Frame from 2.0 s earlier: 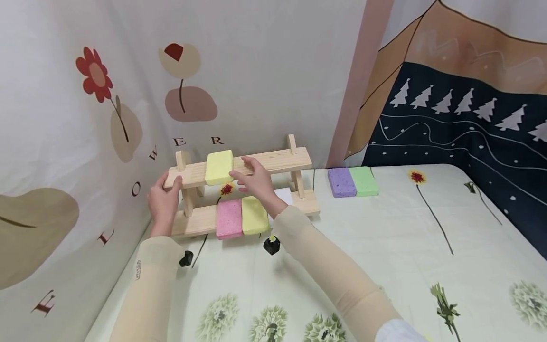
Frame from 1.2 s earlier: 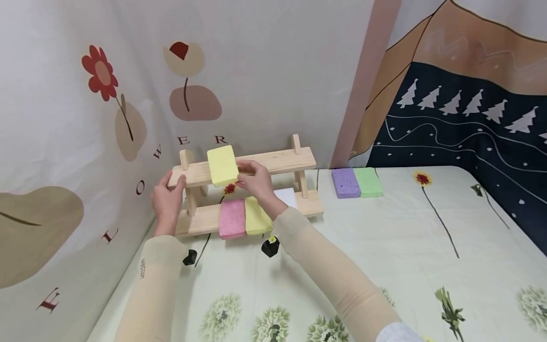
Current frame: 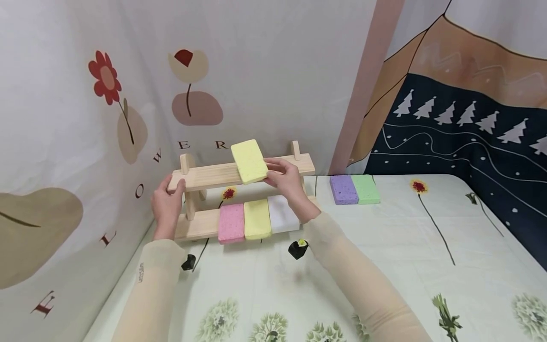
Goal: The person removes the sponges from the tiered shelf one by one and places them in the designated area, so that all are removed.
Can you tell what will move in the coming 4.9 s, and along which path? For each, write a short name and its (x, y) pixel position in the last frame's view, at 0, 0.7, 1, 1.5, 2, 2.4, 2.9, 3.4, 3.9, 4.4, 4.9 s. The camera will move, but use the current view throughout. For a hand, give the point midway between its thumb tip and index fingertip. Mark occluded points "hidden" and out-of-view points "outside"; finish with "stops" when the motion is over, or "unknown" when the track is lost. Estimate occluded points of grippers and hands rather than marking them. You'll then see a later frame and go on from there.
yellow sponge: (250, 161) (276, 158) (287, 158) (309, 159) (325, 161) (343, 164) (359, 168) (374, 172) (388, 177) (395, 182) (395, 190)
right hand: (258, 166) (284, 164) (295, 164) (316, 164) (335, 167) (352, 169) (368, 175) (384, 179) (397, 184) (404, 189) (402, 195)

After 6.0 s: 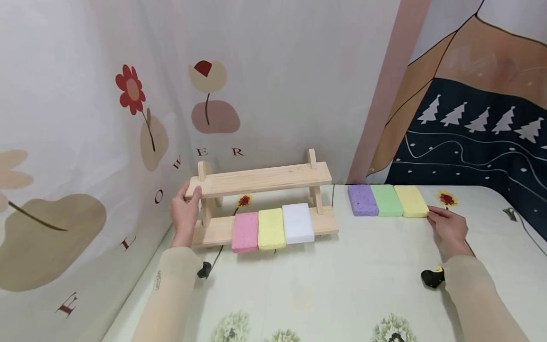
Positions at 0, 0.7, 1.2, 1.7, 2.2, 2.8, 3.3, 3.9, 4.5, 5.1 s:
white sponge: (298, 223) (298, 223) (298, 223) (298, 223) (298, 223) (298, 223) (298, 223) (300, 218) (315, 218) (334, 219)
right hand: (424, 212) (423, 207) (428, 202) (397, 193) (354, 200) (320, 215) (306, 222) (307, 222) (323, 221) (343, 223)

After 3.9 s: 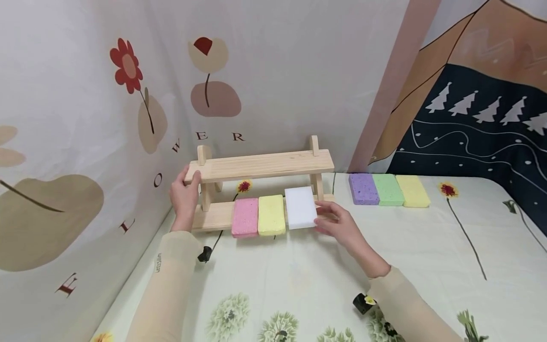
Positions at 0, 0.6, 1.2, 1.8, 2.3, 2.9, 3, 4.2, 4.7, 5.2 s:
white sponge: (301, 207) (316, 207) (336, 208) (353, 211) (364, 214) (372, 216) stops
right hand: (308, 211) (325, 211) (345, 213) (363, 217) (373, 220) (381, 222) (382, 223) (383, 224) (388, 214) (361, 207)

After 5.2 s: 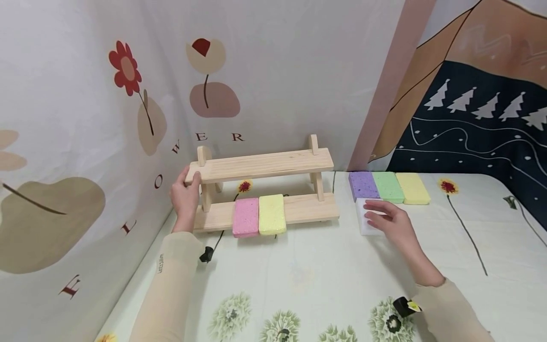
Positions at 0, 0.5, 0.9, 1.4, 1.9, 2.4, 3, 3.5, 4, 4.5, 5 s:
yellow sponge: (272, 214) (272, 214) (272, 214) (272, 214) (272, 214) (275, 213) (288, 211) (304, 210) (325, 206) (345, 203) (370, 200)
right hand: (361, 205) (331, 207) (304, 212) (283, 215) (278, 216) (281, 217) (295, 216) (311, 215) (334, 212) (354, 208) (379, 206)

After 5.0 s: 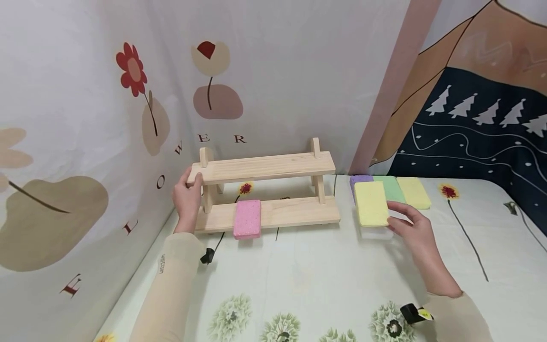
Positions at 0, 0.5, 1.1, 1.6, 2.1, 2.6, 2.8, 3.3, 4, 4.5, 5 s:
yellow sponge: (372, 203) (394, 203) (407, 212) (406, 222) (403, 223) stops
right hand: (381, 209) (401, 210) (413, 219) (415, 225) (412, 228) (410, 231) (411, 231) (410, 214) (337, 205) (294, 214) (262, 221)

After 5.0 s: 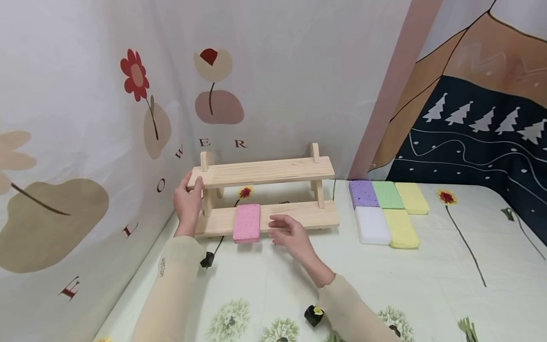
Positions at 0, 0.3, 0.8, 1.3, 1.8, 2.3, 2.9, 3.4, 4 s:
pink sponge: (247, 223) (247, 223) (246, 223) (251, 222) (275, 221) (313, 217) (354, 211) (388, 210) (422, 216)
right hand: (262, 225) (253, 226) (250, 227) (255, 229) (282, 228) (323, 221) (365, 214) (397, 214) (433, 221)

